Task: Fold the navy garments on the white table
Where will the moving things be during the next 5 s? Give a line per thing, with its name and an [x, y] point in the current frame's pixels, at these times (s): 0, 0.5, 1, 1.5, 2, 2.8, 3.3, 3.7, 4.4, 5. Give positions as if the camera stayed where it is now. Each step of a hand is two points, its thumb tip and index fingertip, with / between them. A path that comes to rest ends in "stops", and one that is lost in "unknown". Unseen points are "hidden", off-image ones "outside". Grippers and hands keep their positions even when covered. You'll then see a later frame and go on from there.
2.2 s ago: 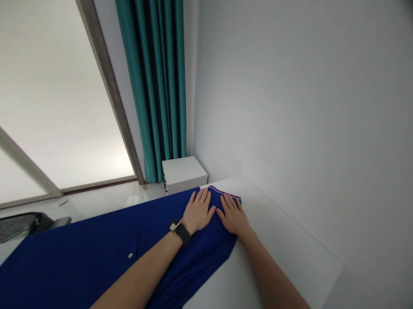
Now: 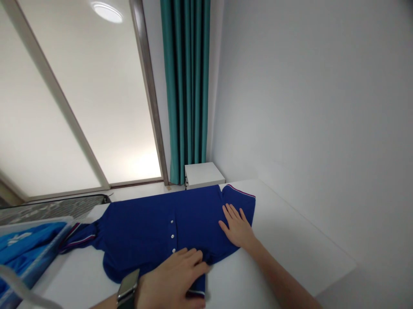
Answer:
left hand: [203, 305]/[209, 277] outside outside [211, 273]/[213, 259] [209, 276]/[215, 265] [204, 257]/[212, 253] [205, 266]/[211, 268] [211, 266]/[221, 260] [222, 228]/[229, 221] [223, 218]/[225, 207]

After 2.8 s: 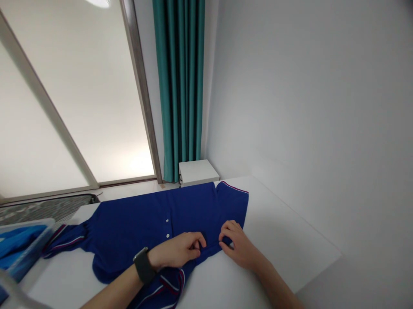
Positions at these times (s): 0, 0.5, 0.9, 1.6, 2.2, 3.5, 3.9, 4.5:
left hand: [199, 254]/[206, 250] [200, 262]/[206, 264] [206, 263]/[216, 256] [216, 224]/[223, 218] [217, 214]/[219, 204] [194, 188]/[202, 187] [201, 193]/[195, 183] [191, 195]/[195, 190]
right hand: [222, 241]/[220, 243] [229, 239]/[223, 245] [228, 246]/[221, 248] [236, 247]/[224, 247] [241, 213]/[237, 203] [217, 183]/[214, 175] [222, 202]/[216, 197] [221, 208]/[217, 197]

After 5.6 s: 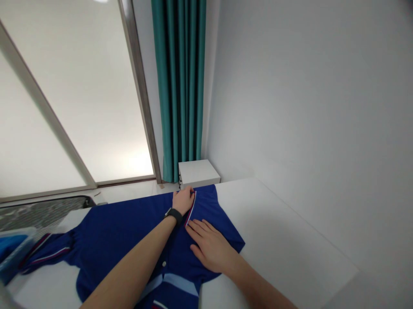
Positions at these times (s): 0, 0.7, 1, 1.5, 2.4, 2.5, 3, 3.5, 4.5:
left hand: [194, 192]/[193, 192] [186, 226]/[190, 227] [183, 225]/[185, 227] [184, 225]/[185, 228] [195, 192]/[193, 194] [194, 191]/[192, 194] [196, 208]/[198, 208] [187, 225]/[190, 219] [182, 224]/[186, 226]
right hand: [190, 247]/[184, 228] [228, 210]/[219, 207] [220, 214]/[215, 202] [216, 217]/[213, 205] [219, 217]/[217, 205] [218, 218]/[218, 206] [216, 221]/[212, 209] [216, 221]/[212, 209] [219, 219]/[215, 206]

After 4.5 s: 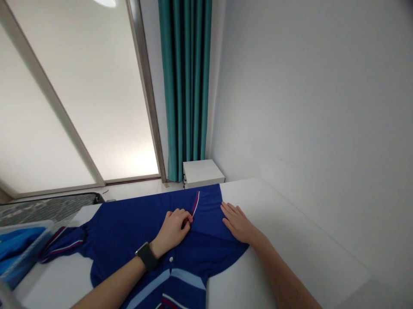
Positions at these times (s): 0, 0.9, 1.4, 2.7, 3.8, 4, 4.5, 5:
left hand: [187, 222]/[192, 224] [187, 206]/[190, 207] [201, 190]/[197, 194] [214, 205]/[213, 195] [207, 205]/[207, 194] [206, 202]/[206, 191] [216, 224]/[219, 209] [199, 223]/[204, 209]
right hand: [224, 218]/[220, 206] [210, 217]/[211, 203] [209, 217]/[211, 203] [219, 219]/[219, 206] [232, 210]/[231, 201] [231, 211]/[230, 202] [231, 210]/[229, 203] [227, 199]/[221, 196]

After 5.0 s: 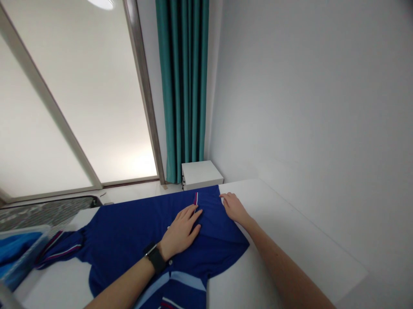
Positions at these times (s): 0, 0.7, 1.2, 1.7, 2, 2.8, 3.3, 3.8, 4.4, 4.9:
left hand: [199, 225]/[204, 211] [198, 226]/[204, 216] [198, 227]/[203, 218] [198, 226]/[203, 217] [197, 219]/[202, 213] [206, 192]/[205, 193] [206, 192]/[208, 189] [220, 195]/[221, 190] [221, 194]/[224, 194] [225, 209]/[225, 196]
right hand: [226, 200]/[220, 197] [218, 193]/[218, 194] [223, 192]/[221, 190] [221, 194]/[220, 189] [218, 219]/[217, 204] [225, 226]/[221, 212] [228, 231]/[225, 214] [231, 227]/[226, 214] [240, 242]/[231, 224] [242, 255]/[230, 231]

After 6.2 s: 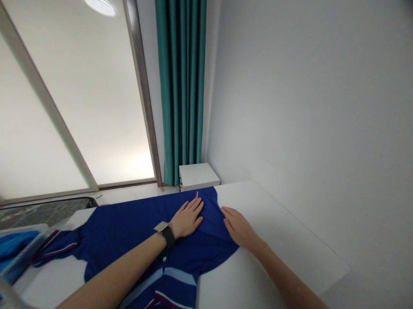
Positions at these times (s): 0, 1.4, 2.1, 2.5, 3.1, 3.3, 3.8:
left hand: [202, 218]/[205, 204] [197, 223]/[198, 209] [190, 221]/[194, 210] [171, 240]/[179, 225] [149, 256]/[159, 233] [126, 265]/[136, 240] [113, 259]/[126, 247]
right hand: [225, 219]/[219, 209] [206, 218]/[204, 206] [201, 226]/[200, 210] [201, 226]/[199, 210] [170, 233]/[172, 217] [154, 252]/[153, 233] [147, 269]/[144, 248]

